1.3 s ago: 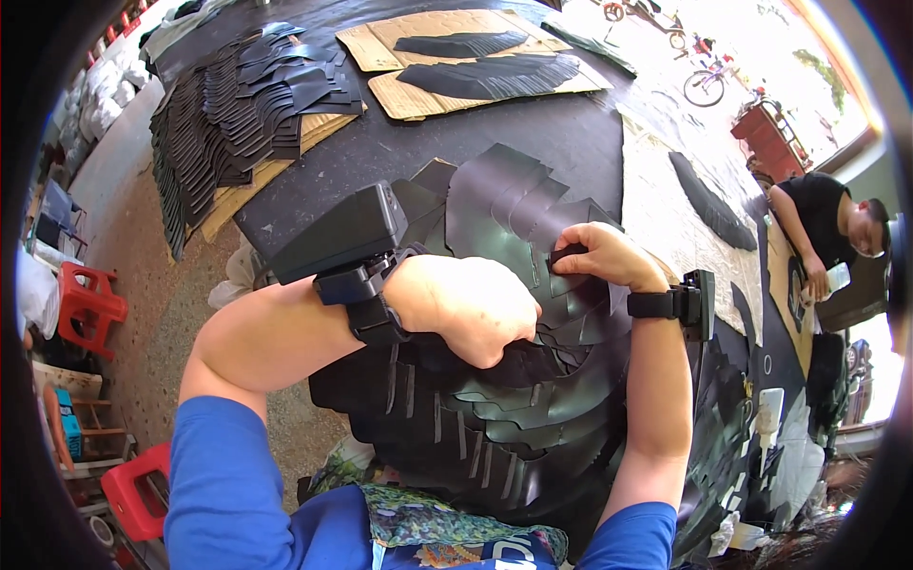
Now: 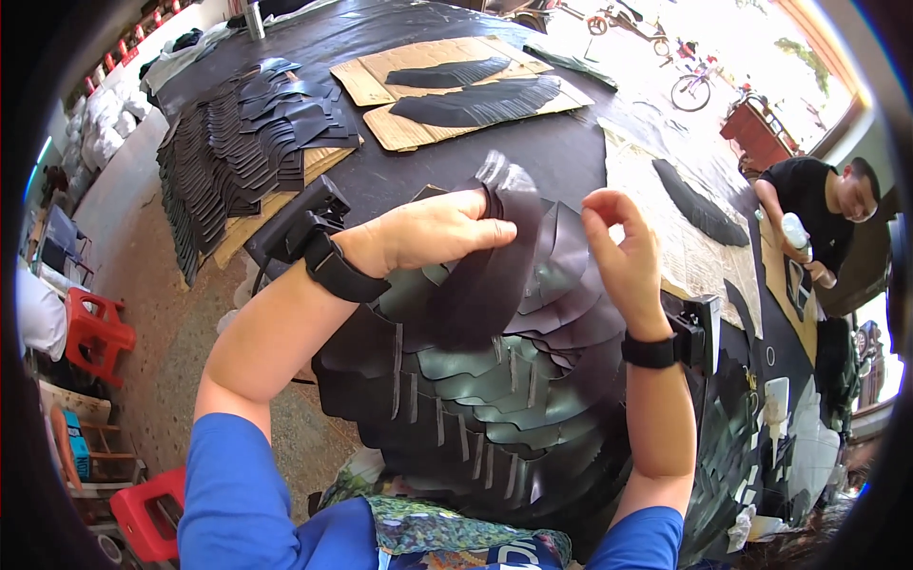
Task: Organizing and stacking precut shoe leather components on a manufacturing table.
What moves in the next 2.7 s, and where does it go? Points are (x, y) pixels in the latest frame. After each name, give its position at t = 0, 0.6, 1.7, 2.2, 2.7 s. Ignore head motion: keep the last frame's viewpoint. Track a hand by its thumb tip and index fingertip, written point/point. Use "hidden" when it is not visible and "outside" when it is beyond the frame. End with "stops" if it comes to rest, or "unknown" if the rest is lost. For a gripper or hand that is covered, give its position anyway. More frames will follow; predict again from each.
bunch of black leather pieces: (489, 271) (503, 266) (493, 343) (507, 346) (504, 351)
left hand: (524, 230)/(517, 242) (526, 250)/(540, 234) (463, 328)/(471, 319) (480, 332)/(479, 327) (478, 336)/(479, 329)
right hand: (582, 220)/(588, 205) (527, 264)/(525, 214) (540, 272)/(539, 262) (539, 273)/(538, 264) (530, 261)/(538, 256)

